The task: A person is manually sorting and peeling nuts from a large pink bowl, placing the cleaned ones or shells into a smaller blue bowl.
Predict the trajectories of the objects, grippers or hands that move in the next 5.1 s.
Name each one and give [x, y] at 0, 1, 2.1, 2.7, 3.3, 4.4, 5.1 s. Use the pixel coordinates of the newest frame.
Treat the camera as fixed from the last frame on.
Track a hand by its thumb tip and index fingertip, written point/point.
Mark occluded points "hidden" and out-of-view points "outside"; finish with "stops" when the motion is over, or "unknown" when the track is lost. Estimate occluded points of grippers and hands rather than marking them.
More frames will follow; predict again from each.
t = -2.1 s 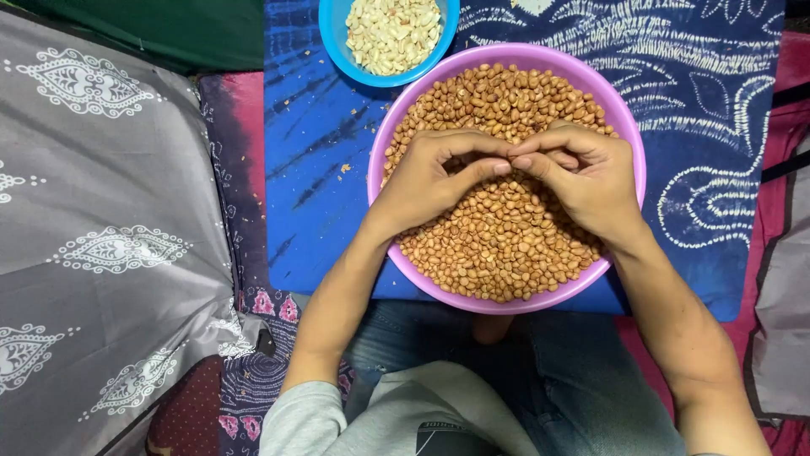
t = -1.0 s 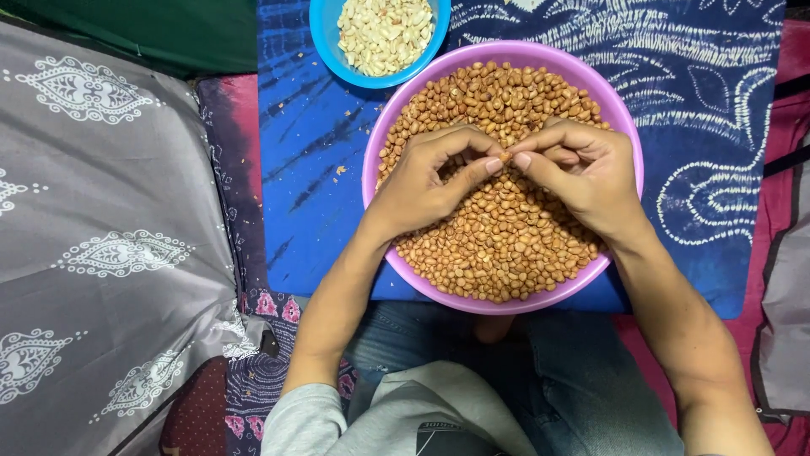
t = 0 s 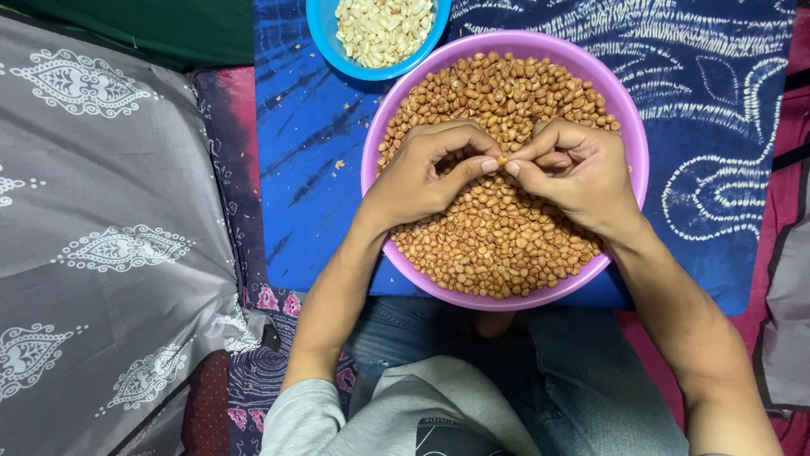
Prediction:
peanut: [502, 162] [523, 150] [509, 141] [509, 145] [507, 145] [503, 153] [497, 144]
left hand: [493, 163]/[500, 164] [474, 147]/[494, 134] [498, 148]/[500, 142] [494, 150]/[499, 138] [497, 154]/[493, 144] [496, 159]/[502, 155] [489, 151]/[493, 142]
right hand: [511, 174]/[514, 164] [541, 161]/[531, 84] [515, 156]/[543, 113] [520, 152]/[544, 122] [519, 152]/[538, 123] [517, 149]/[530, 131] [521, 133]/[531, 110]

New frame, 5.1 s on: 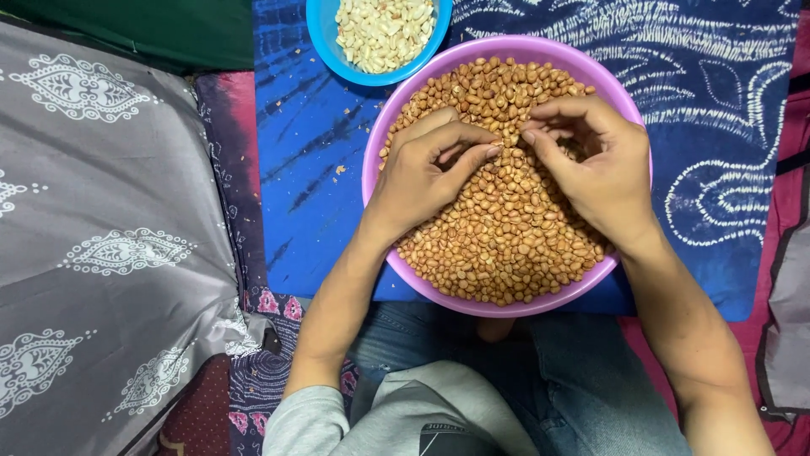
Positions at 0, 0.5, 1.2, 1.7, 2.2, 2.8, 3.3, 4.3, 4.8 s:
peanut: [499, 144] [506, 160] [501, 172] [496, 169] [504, 158] [502, 165] [499, 166] [501, 167] [506, 169]
left hand: [490, 151]/[494, 142] [497, 165]/[503, 158] [488, 179]/[496, 177] [485, 172]/[496, 181] [494, 169]/[498, 146] [481, 164]/[497, 160] [474, 168]/[496, 160] [480, 172]/[496, 164] [487, 173]/[489, 163]
right hand: [523, 132]/[533, 109] [511, 160]/[514, 155] [515, 172]/[519, 177] [517, 167]/[516, 157] [515, 161]/[529, 145] [517, 157]/[541, 122] [514, 160]/[541, 125] [513, 168]/[549, 123] [519, 171]/[554, 111]

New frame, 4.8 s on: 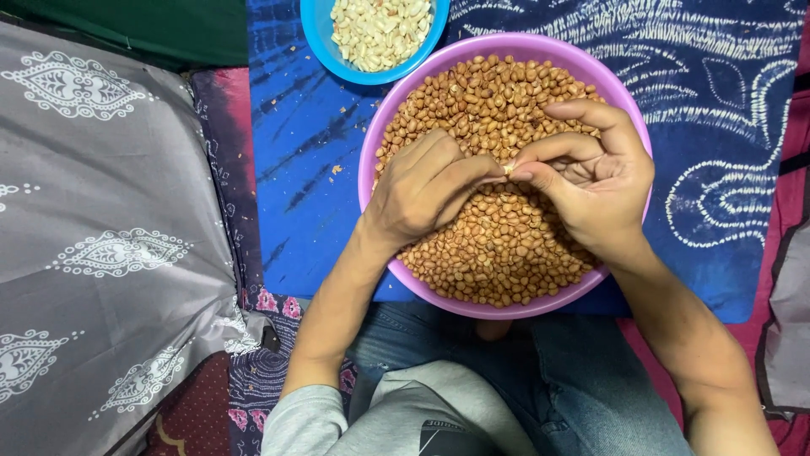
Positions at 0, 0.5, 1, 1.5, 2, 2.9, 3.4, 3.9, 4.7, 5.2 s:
left hand: [489, 173]/[492, 163] [495, 177]/[491, 169] [495, 169]/[486, 161] [485, 175]/[504, 164] [486, 176]/[500, 167] [488, 162]/[501, 153] [501, 166]/[505, 159] [502, 165]/[508, 160] [499, 175]/[505, 170] [497, 177]/[503, 170]
right hand: [522, 170]/[559, 109] [523, 171]/[545, 108] [521, 165]/[542, 109] [522, 177]/[526, 130] [515, 180]/[519, 166] [522, 166]/[542, 139] [514, 154]/[533, 140] [518, 156]/[531, 137] [518, 165]/[538, 149] [515, 158]/[523, 147]

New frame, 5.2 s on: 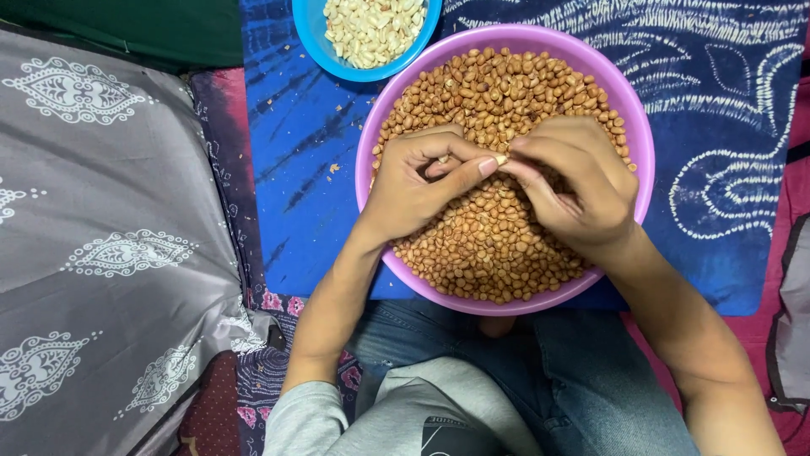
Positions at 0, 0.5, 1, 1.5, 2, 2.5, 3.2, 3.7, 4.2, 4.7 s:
right hand: [509, 152]/[516, 141] [507, 156]/[509, 156] [504, 166]/[501, 166] [503, 154]/[503, 151] [511, 149]/[513, 157] [513, 153]/[515, 158] [511, 156]/[511, 159] [511, 160]/[508, 155] [510, 162]/[515, 162] [504, 167]/[510, 163]

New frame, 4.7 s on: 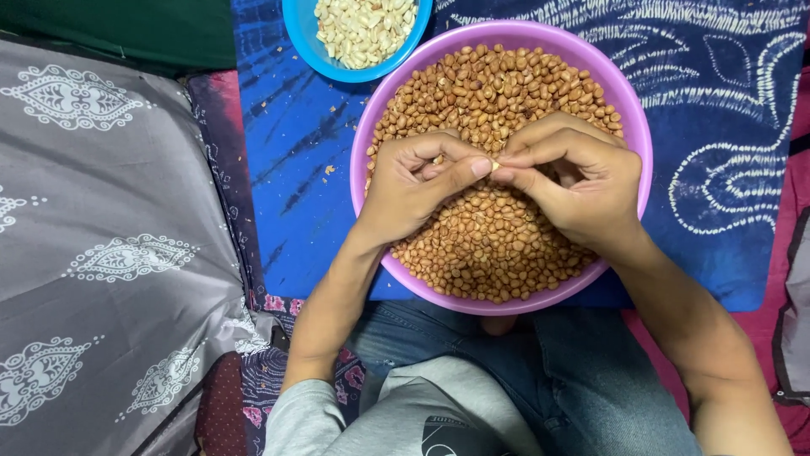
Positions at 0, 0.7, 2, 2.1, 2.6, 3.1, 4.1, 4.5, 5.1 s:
right hand: [501, 167]/[507, 163] [505, 158]/[504, 155] [504, 158]/[502, 160] [502, 160]/[500, 160] [502, 173]/[503, 169] [500, 172]/[501, 165] [508, 161]/[518, 125] [507, 164]/[525, 138] [507, 158]/[523, 139]

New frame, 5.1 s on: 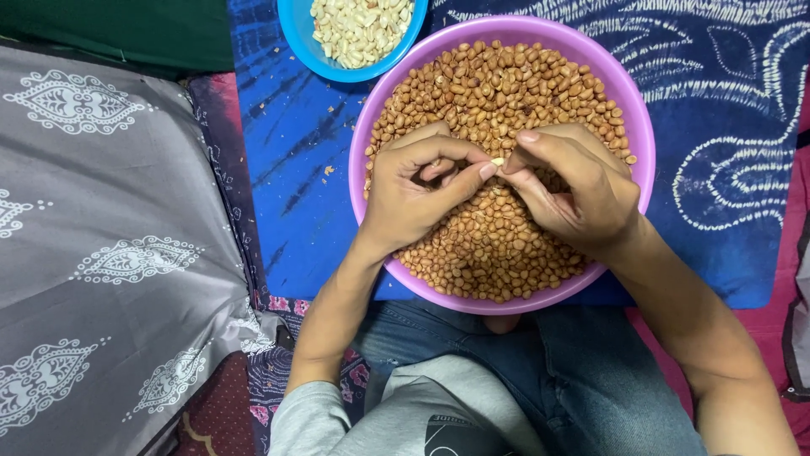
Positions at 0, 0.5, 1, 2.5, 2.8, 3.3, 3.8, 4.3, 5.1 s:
peanut: [497, 161] [487, 159] [490, 156] [486, 160] [486, 155] [486, 151] [488, 166] [468, 136] hidden
left hand: [486, 171]/[485, 163] [481, 171]/[480, 158] [481, 173]/[485, 158] [479, 169]/[482, 164] [481, 162]/[480, 167] [481, 162]/[480, 167] [482, 162]/[484, 164] [457, 135]/[465, 138] [484, 152]/[486, 149]
right hand: [507, 154]/[522, 134] [505, 162]/[505, 148] [505, 154]/[504, 148] [493, 156]/[494, 153] [498, 156]/[512, 146] [491, 161]/[494, 147] [498, 169]/[499, 164] [500, 177]/[505, 159] [494, 155]/[493, 145]

